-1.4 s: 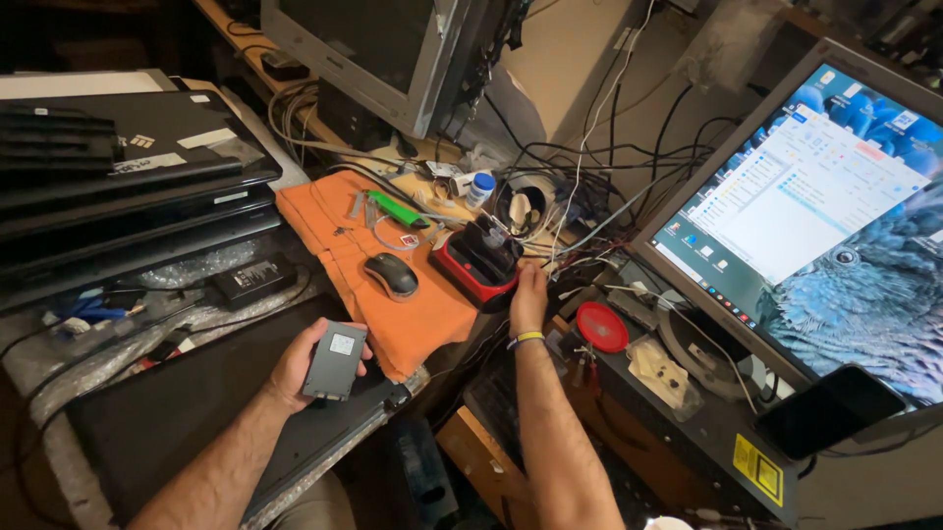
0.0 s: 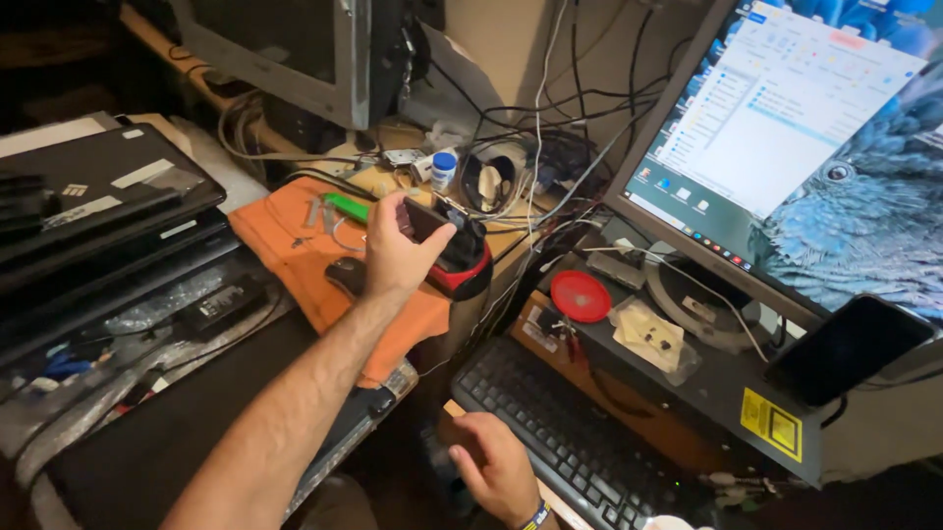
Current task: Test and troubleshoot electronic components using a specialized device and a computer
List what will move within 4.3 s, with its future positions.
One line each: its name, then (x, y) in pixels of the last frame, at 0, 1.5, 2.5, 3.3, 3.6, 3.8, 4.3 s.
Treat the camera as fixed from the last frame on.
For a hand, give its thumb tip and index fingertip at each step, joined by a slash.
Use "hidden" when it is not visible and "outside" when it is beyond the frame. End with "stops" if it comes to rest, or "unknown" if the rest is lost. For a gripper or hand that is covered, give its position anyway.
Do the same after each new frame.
2.5-inch solid-state drive: (423, 221) (446, 229) (438, 230) (434, 231) (434, 225) stops
left hand: (449, 229)/(407, 195) (470, 240)/(430, 208) (461, 239)/(424, 207) (421, 239)/(412, 203) (423, 234)/(421, 207) (423, 220)/(426, 191) (424, 216)/(433, 195)
right hand: (454, 448)/(455, 422) (455, 455)/(458, 425) (462, 393)/(464, 365) (452, 232)/(449, 214) (454, 230)/(455, 215) (449, 228)/(452, 212) (444, 223)/(448, 209)

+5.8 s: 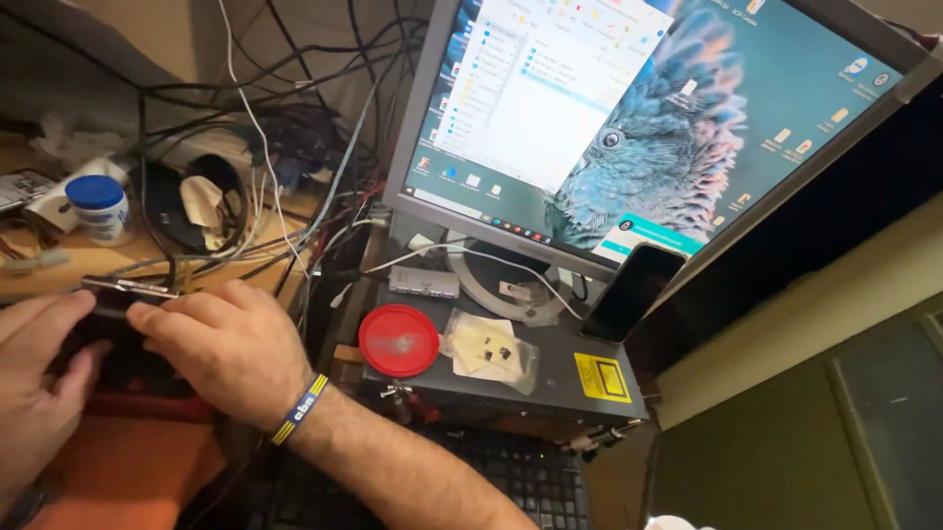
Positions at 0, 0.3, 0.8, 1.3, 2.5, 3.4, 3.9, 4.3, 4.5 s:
2.5-inch solid-state drive: (121, 327) (108, 337) (99, 337) (114, 347) (119, 350) (98, 358) stops
left hand: (92, 342)/(87, 299) (78, 342)/(83, 299) (96, 359)/(43, 293) (93, 351)/(77, 297) (130, 370)/(102, 318) (194, 429)/(21, 367) (199, 432)/(19, 362) outside outside
right hand: (147, 338)/(135, 315) (139, 339)/(124, 322) (124, 337)/(120, 305) (130, 334)/(134, 317) (248, 307)/(239, 287) (249, 305)/(232, 295) (253, 302)/(242, 290) (285, 429)/(275, 386) outside

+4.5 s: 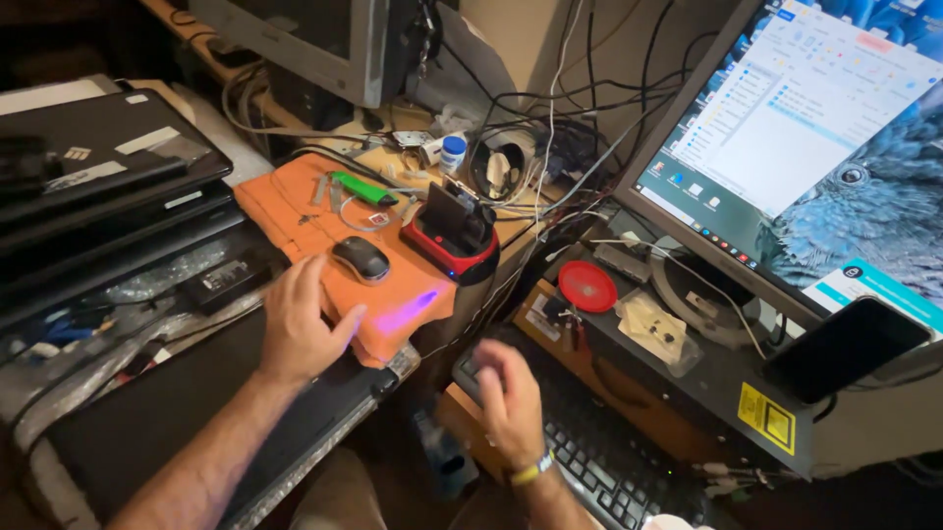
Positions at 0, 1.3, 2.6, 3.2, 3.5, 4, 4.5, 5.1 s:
left hand: (362, 308)/(323, 256) (339, 342)/(324, 296) (333, 341)/(323, 326) stops
right hand: (486, 370)/(481, 348) (453, 432)/(459, 408) stops

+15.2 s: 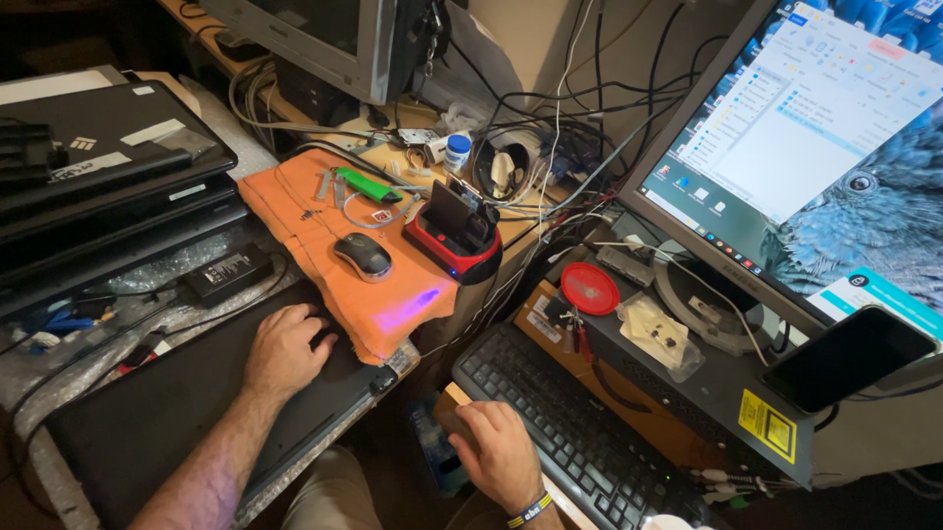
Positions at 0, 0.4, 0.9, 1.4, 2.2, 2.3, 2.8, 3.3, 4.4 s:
right hand: (452, 434)/(458, 411) (452, 434)/(458, 411) (451, 434)/(458, 411) (452, 433)/(458, 410) (451, 419)/(458, 395) (455, 389)/(460, 361) (460, 215)/(470, 184) (440, 223)/(448, 179) (376, 337)/(386, 293)

